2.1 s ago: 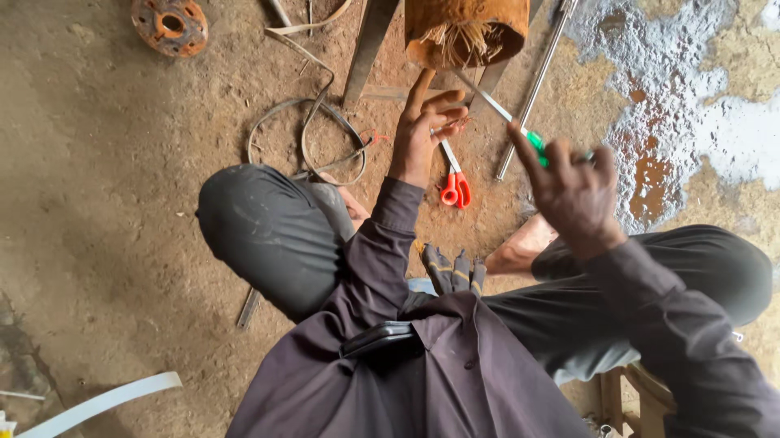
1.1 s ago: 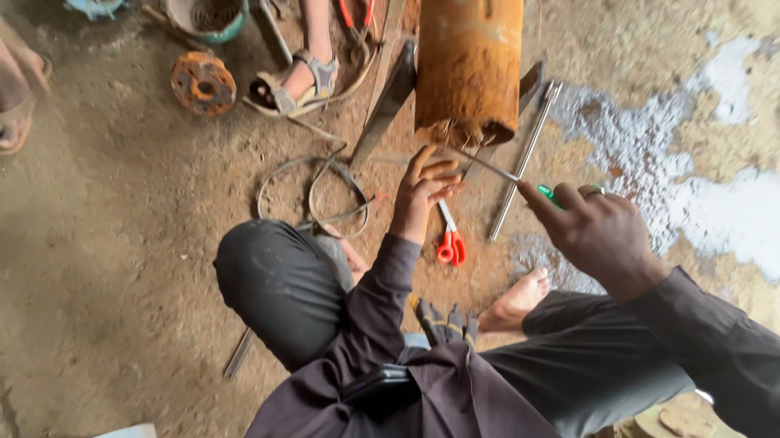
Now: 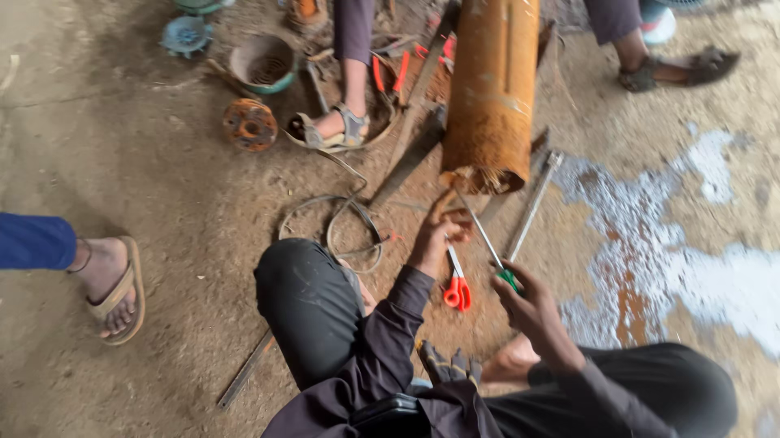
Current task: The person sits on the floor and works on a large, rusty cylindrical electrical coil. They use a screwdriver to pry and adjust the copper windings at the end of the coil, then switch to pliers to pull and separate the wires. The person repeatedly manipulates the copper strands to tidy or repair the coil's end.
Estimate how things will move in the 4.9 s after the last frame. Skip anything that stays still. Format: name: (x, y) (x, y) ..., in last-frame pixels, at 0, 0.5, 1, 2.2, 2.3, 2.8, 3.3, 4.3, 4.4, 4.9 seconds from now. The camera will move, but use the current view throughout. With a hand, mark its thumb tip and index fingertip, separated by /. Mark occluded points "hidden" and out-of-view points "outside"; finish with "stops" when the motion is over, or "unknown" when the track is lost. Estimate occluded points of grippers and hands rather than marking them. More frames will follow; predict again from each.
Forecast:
green-handled screwdriver: (491, 249) (629, 126) (583, 127) (645, 51) (651, 44) (639, 141) (609, 144) (648, 211) (650, 206) (656, 160)
left hand: (453, 227)/(453, 192) (474, 281)/(489, 262) (429, 203)/(414, 189) (441, 218)/(440, 190) (439, 217)/(437, 192) (441, 230)/(434, 204) (446, 237)/(436, 210) (446, 237)/(440, 206) stops
right hand: (499, 284)/(495, 268) (619, 189)/(631, 168) (587, 169)/(599, 134) unknown

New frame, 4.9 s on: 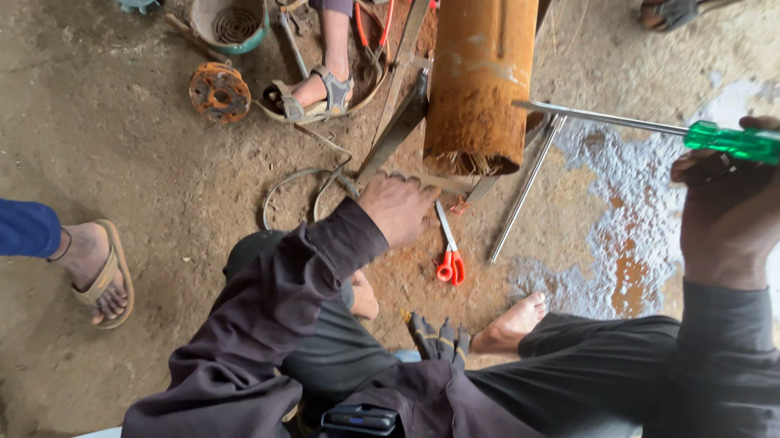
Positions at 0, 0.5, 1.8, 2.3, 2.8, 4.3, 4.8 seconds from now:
green-handled screwdriver: (668, 129) (671, 102) (675, 108) (684, 150) (623, 220) (453, 284) (441, 277)
left hand: (436, 224)/(428, 190) (444, 256)/(455, 230) (422, 245)/(423, 209) (422, 217)/(423, 207) (440, 206)/(427, 183) (437, 208)/(440, 203) (472, 223)/(451, 155)
right hand: (777, 162)/(738, 146) (778, 130)/(734, 116) (748, 133)/(726, 126) (777, 214)/(739, 197) (704, 251)/(667, 226) (447, 298)/(440, 311) (437, 286)/(432, 298)

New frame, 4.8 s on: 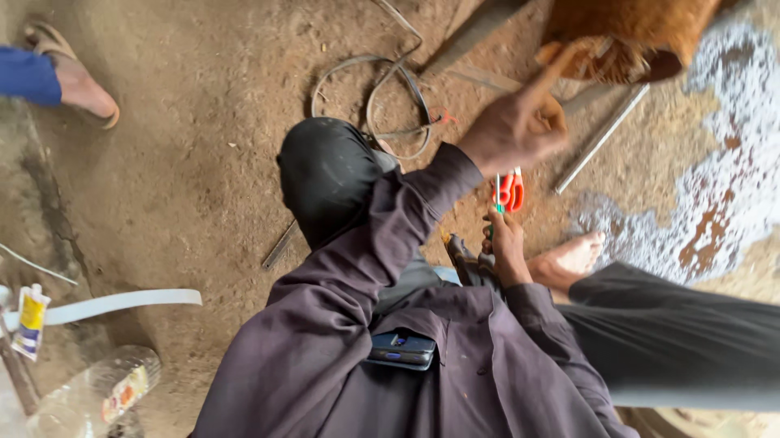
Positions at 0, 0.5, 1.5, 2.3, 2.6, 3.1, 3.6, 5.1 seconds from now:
green-handled screwdriver: (498, 195) (499, 199) (484, 181) (504, 182) (509, 197) stops
red-handled metal snips: hidden hidden outside (467, 56) (458, 243) (483, 215) (531, 174) (524, 150)
left hand: (564, 136)/(561, 44) (486, 12)/(495, 34) outside unknown
right hand: (492, 203)/(483, 215) (495, 211)/(484, 221) (483, 189)/(473, 200) (474, 202)/(501, 178) (453, 272)/(464, 209) (454, 265)/(459, 210) (490, 230)/(491, 169) (490, 161)/(469, 151)

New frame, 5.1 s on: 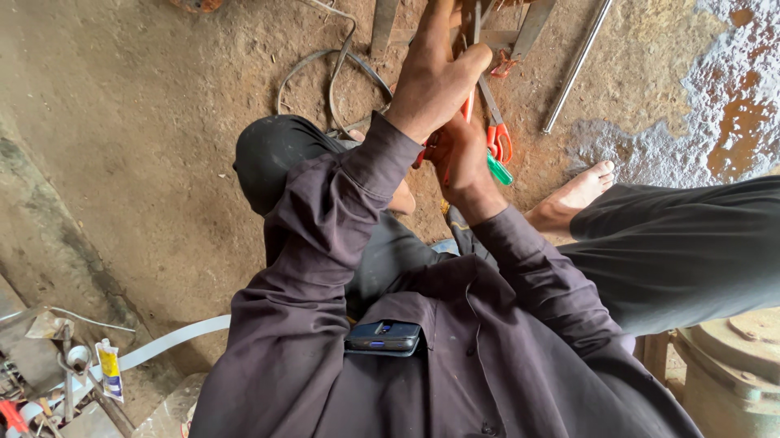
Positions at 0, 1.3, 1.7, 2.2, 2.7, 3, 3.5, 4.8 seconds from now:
red-handled metal snips: (463, 91) hidden (387, 426) (450, 262) (497, 154) (541, 91) (525, 102) (507, 101)
left hand: (479, 52)/outside (477, 43)/(474, 11) (503, 45)/(491, 22) (501, 76)/(486, 18) (452, 33)/outside (466, 29)/outside (481, 38)/outside (480, 40)/outside
right hand: (445, 114)/(421, 110) (517, 299)/(469, 212) (433, 330)/(373, 265) (442, 305)/(410, 231) (529, 218)/(519, 145) (549, 167)/(535, 118) (532, 170)/(505, 122) (516, 170)/(476, 129)

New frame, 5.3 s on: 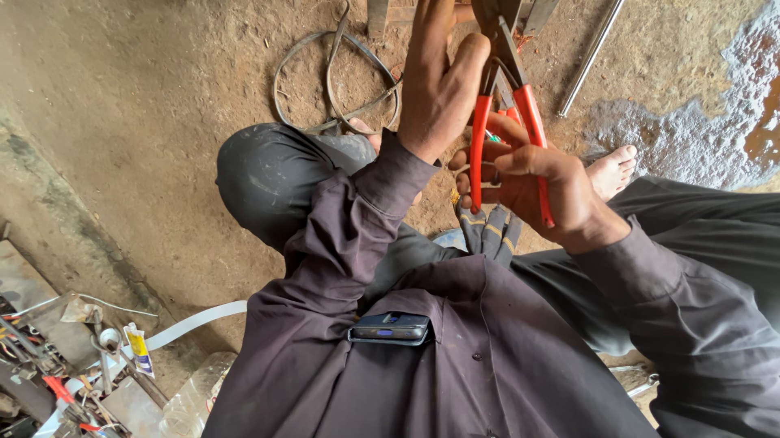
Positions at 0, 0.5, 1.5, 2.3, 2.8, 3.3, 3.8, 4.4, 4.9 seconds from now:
red-handled metal snips: (503, 92) (490, 91) (486, 59) (480, 106) (490, 113) (491, 117) (478, 121) (469, 128) (467, 120)
left hand: (476, 36)/outside (468, 42)/outside (484, 32)/outside (455, 35)/outside (472, 44)/outside (457, 43)/outside (452, 57)/outside (442, 64)/(417, 1) (454, 65)/outside
right hand: (507, 169)/(467, 118) (487, 167)/(455, 114) (464, 114)/(439, 88) (466, 166)/(449, 132) (476, 179)/(459, 140) (471, 176)/(468, 136) (459, 180)/(457, 142) (454, 187)/(450, 146) (455, 181)/(446, 139)

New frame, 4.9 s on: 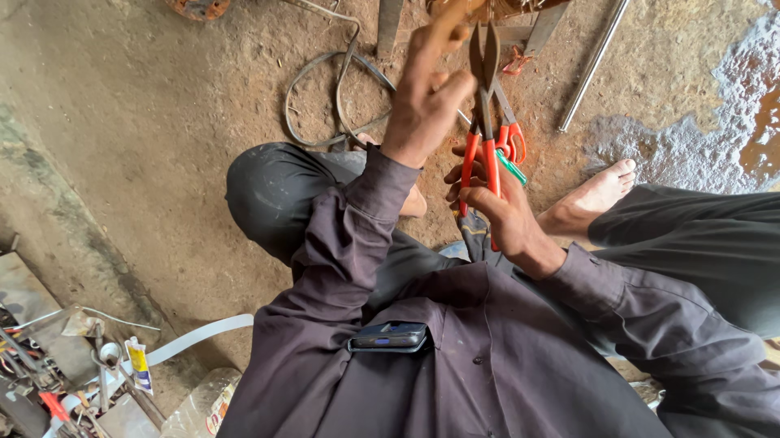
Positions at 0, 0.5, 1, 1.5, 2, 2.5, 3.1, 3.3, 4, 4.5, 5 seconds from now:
red-handled metal snips: (481, 131) (491, 129) (487, 132) (479, 131) (484, 97) (487, 89) (484, 91) (484, 91) (501, 109) (508, 125) (513, 152)
left hand: (469, 77)/(462, 4) (482, 76)/(458, 6) (475, 74)/(450, 13) (472, 75)/(457, 8) (473, 69)/(459, 0) (502, 63)/outside (499, 69)/outside (502, 67)/outside (436, 72)/(463, 6) (432, 82)/(464, 26) (473, 90)/(467, 15)
right hand: (470, 193)/(459, 151) (477, 192)/(460, 158) (475, 196)/(460, 151) (472, 196)/(451, 155) (466, 159)/(443, 113) (471, 140)/(433, 120) (464, 163)/(446, 155) (465, 164)/(454, 164) (473, 175)/(442, 155) (474, 193)/(451, 170) (474, 224)/(461, 190)

